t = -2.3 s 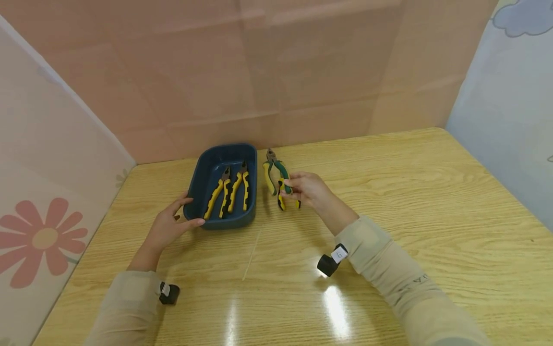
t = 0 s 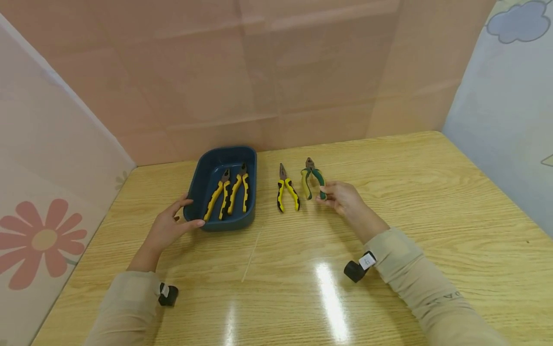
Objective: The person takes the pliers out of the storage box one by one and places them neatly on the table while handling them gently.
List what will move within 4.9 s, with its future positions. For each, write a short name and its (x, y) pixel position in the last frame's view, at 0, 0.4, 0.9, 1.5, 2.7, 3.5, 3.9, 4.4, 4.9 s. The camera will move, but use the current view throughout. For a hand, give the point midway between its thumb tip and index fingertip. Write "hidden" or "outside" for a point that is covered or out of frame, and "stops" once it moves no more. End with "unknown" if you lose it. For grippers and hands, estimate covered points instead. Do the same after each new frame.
right hand: (326, 186) (330, 188) (334, 189) (333, 191) (335, 197) (335, 198) (336, 191) (325, 190) (311, 196)

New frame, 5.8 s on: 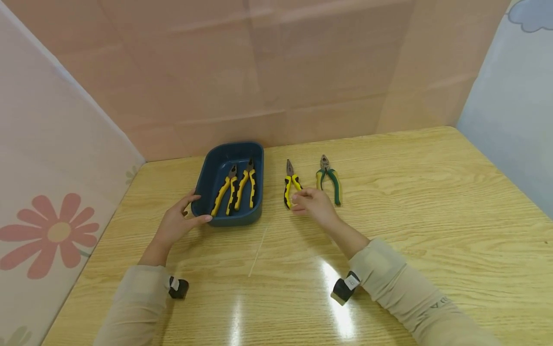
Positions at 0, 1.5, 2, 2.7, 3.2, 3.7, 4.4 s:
right hand: (297, 197) (271, 192) (263, 191) (254, 191) (252, 186) (244, 184) (239, 191)

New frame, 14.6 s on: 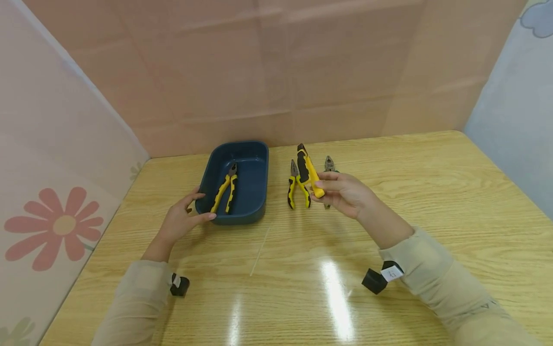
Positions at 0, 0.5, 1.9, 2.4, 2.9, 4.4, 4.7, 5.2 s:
yellow and black pliers: (308, 169) (328, 170) (371, 173) (379, 177) (385, 180) (379, 179) stops
right hand: (320, 178) (340, 179) (383, 181) (389, 185) (396, 188) (394, 192) stops

